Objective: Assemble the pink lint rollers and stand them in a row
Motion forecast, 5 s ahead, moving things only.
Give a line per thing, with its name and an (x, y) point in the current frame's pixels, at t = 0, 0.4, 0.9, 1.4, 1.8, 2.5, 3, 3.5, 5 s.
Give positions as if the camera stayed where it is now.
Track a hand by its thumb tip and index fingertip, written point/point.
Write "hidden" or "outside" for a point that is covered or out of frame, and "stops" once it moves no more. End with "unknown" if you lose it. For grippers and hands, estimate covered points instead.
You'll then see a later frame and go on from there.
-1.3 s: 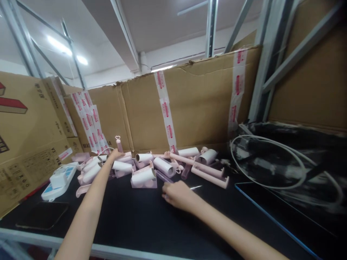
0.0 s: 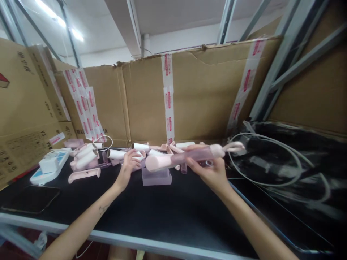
pink lint roller frame with purple handle: (176, 159) (157, 181) (161, 194) (157, 187) (166, 174) (185, 161) (169, 169) (170, 170) (162, 163)
white lint paper roll: (152, 183) (135, 179) (140, 190) (139, 187) (153, 169) (146, 152) (154, 165) (144, 155) (154, 175)
thin metal-tipped tool: hidden (206, 156) (176, 179) (175, 183) (181, 181) (194, 156) (176, 166) (186, 160) (195, 151)
pink handle cap with heart loop: (227, 149) (191, 185) (189, 203) (197, 188) (203, 176) (228, 172) (215, 176) (215, 176) hidden
left hand: (139, 161)/(139, 151) (148, 175)/(148, 170) (156, 190)/(151, 174) (154, 182)/(150, 172) (165, 160)/(156, 153) (153, 155)/(143, 146) (157, 171)/(156, 161) (149, 159)/(144, 149) (164, 158)/(161, 158)
right hand: (185, 159)/(182, 151) (198, 145)/(188, 139) (174, 173)/(165, 180) (166, 181)/(165, 186) (173, 172)/(168, 176) (187, 151)/(183, 152) (162, 168)/(165, 162) (178, 152)/(176, 150) (182, 150)/(181, 146)

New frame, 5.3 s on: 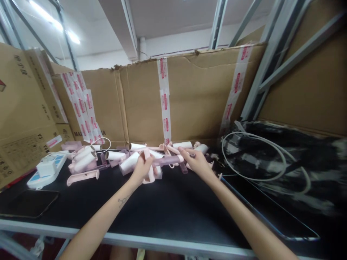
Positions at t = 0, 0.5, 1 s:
pink lint roller frame with purple handle: (157, 163) (141, 152) (160, 163)
thin metal-tipped tool: (190, 154) (216, 144) hidden
left hand: (155, 156)/(153, 158) (138, 145)/(137, 148) (158, 156)/(156, 159)
right hand: (179, 149)/(182, 161) (203, 137)/(201, 140) (170, 152)/(169, 159)

